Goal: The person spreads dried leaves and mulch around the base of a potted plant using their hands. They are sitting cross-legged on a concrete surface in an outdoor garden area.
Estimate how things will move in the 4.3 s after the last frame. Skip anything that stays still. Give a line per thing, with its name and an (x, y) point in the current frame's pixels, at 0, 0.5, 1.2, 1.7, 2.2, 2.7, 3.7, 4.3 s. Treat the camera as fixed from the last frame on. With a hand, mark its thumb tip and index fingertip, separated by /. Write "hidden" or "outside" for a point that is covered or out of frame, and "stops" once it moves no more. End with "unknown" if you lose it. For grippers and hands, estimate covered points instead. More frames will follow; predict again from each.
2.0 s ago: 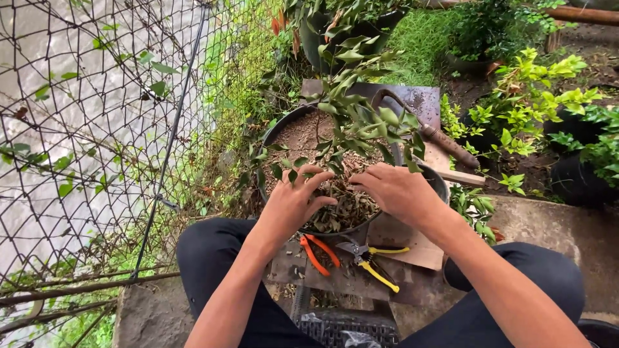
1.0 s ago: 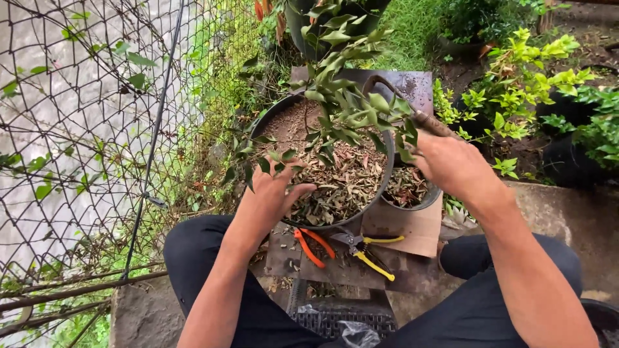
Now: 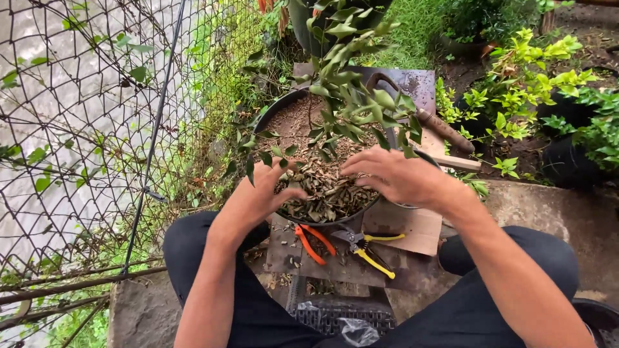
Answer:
left hand: (304, 198)/(300, 162) (309, 197)/(313, 167) (316, 193)/(313, 156) (299, 210)/(299, 169) (325, 196)/(321, 161) (320, 188)/(314, 159) (319, 185)/(323, 160) (321, 182)/(323, 160)
right hand: (357, 183)/(345, 172) (345, 187)/(332, 168) (343, 184)/(333, 161) (362, 190)/(353, 159) (343, 181)/(338, 159) (344, 175)/(341, 156) (345, 184)/(343, 164) (363, 168)/(356, 159)

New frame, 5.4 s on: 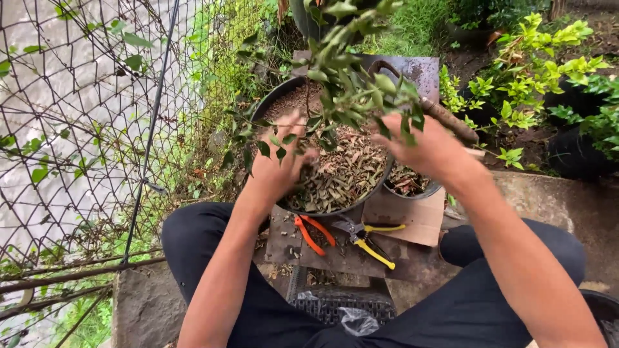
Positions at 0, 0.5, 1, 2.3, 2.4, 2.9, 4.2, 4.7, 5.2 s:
pile of dried leaves: (339, 176) (330, 180) (328, 182) (327, 187) (328, 179) (329, 176) (331, 177) stops
left hand: (317, 151)/(304, 122) (291, 154)/(307, 151) (292, 154)/(304, 150) (318, 196)/(321, 163) (317, 184)/(322, 157) (315, 190)/(310, 151) (321, 201)/(313, 150) (320, 184)/(324, 152) (321, 201)/(317, 150)
right hand: (389, 135)/(382, 127) (355, 143)/(340, 135) (357, 160)/(334, 156) (340, 197)/(327, 163) (344, 185)/(327, 156) (347, 175)/(341, 146) (349, 177)/(343, 148) (345, 170)/(342, 153) (337, 197)/(330, 151)

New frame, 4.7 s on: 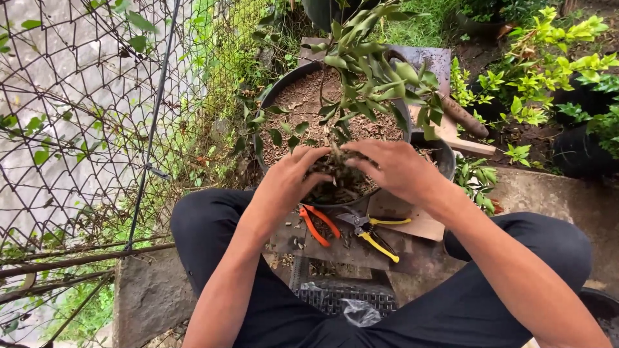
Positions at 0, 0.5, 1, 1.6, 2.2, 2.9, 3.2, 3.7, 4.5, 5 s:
pile of dried leaves: (337, 172) (334, 175) (334, 172) (333, 169) (334, 166) (328, 171) (335, 170) (344, 174) (320, 169) (325, 172)
left hand: (326, 177)/(330, 145) (325, 195)/(323, 143) (324, 196)/(313, 143) (309, 190)/(297, 146) (322, 174)/(324, 140) (318, 192)/(315, 144) (325, 176)/(324, 141) (339, 175)/(337, 140) (294, 118)/(307, 97) (301, 146)/(306, 143)
right hand: (352, 164)/(348, 147) (341, 191)/(336, 145) (347, 189)/(346, 143) (356, 170)/(359, 133) (351, 166)/(349, 144) (339, 174)/(339, 146) (351, 162)/(352, 149) (357, 160)/(358, 144) (338, 164)/(338, 148) (345, 168)/(347, 146)

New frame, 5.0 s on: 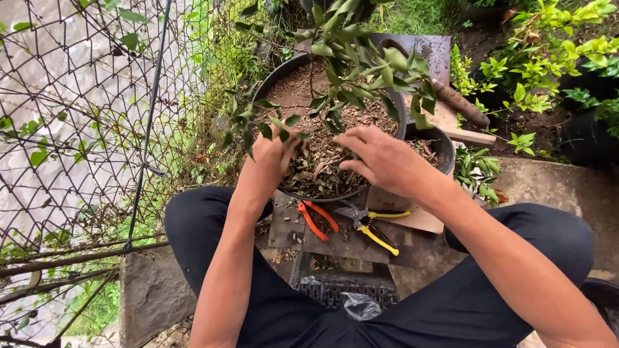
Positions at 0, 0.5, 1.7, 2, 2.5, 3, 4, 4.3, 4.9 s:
pile of dried leaves: (319, 168) (323, 173) (342, 171) (351, 164) (352, 164) (349, 166) (330, 167) stops
left hand: (295, 142)/(300, 139) (304, 160)/(312, 149) (330, 170)/(330, 149) (342, 180)/(340, 161) (345, 189)/(340, 147) (335, 183)/(335, 152) (333, 195)/(325, 139) (319, 169)/(320, 135) (319, 189)/(315, 136)
right hand: (338, 163)/(341, 141) (337, 170)/(335, 151) (357, 143)/(351, 131) (368, 135)/(360, 128) (425, 128)/(427, 127) (375, 128)/(366, 122) (339, 187)/(339, 143) (343, 161)/(338, 137) (345, 177)/(339, 137)

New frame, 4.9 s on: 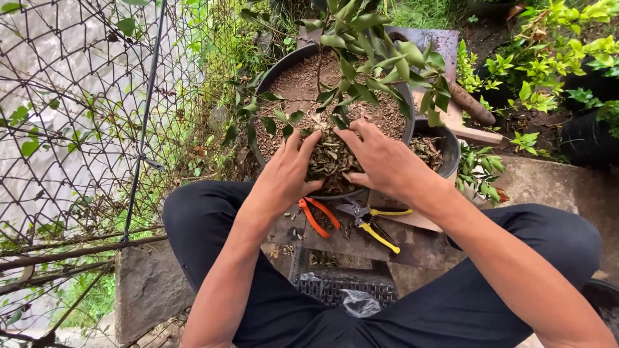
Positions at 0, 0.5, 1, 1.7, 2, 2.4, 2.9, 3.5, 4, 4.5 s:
pile of dried leaves: (332, 160) (332, 158) (327, 159) (333, 162) (339, 167) (338, 167) (341, 168) (343, 168) (348, 170) (348, 170)
left hand: (320, 184)/(318, 129) (323, 175)/(306, 128) (315, 167)/(321, 128) (336, 170)/(329, 129) (324, 160)/(324, 146) (335, 163)/(323, 121) (331, 160)/(325, 134) (334, 161)/(338, 140) (344, 171)/(347, 137) (331, 159)/(348, 139)
right hand: (348, 172)/(342, 131) (362, 152)/(357, 121) (346, 158)/(338, 133) (341, 161)/(347, 139) (350, 151)/(355, 127) (345, 155)/(349, 140) (336, 126)/(346, 114) (349, 136)/(348, 128) (353, 134)/(342, 133) (350, 140)/(343, 138)

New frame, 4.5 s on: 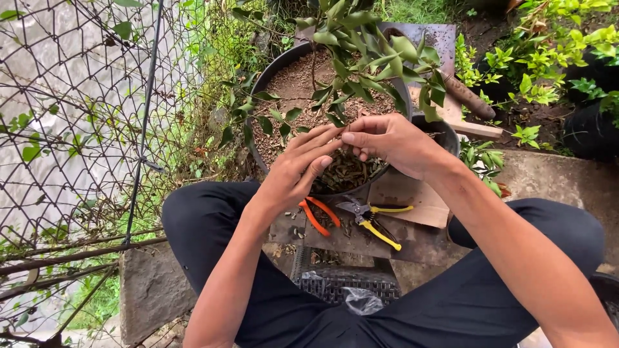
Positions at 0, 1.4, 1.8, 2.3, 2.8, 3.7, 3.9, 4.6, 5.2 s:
pile of dried leaves: (346, 169) (344, 163) (344, 163) (349, 161) (343, 165) (326, 163) (322, 165) (325, 156) (329, 161)
left hand: (329, 158)/(346, 137) (324, 165)/(324, 145) (324, 163)/(322, 144) (335, 170)/(334, 152) (337, 178)/(332, 134) (298, 160)/(287, 145) (308, 170)/(300, 142) (311, 168)/(312, 134) (318, 183)/(316, 128)
right hand: (348, 139)/(342, 137) (361, 134)/(356, 125) (399, 122)/(394, 112) (400, 119)/(399, 112) (351, 150)/(351, 130) (354, 179)/(351, 134) (343, 171)/(332, 141) (342, 168)/(332, 129) (348, 174)/(332, 128)

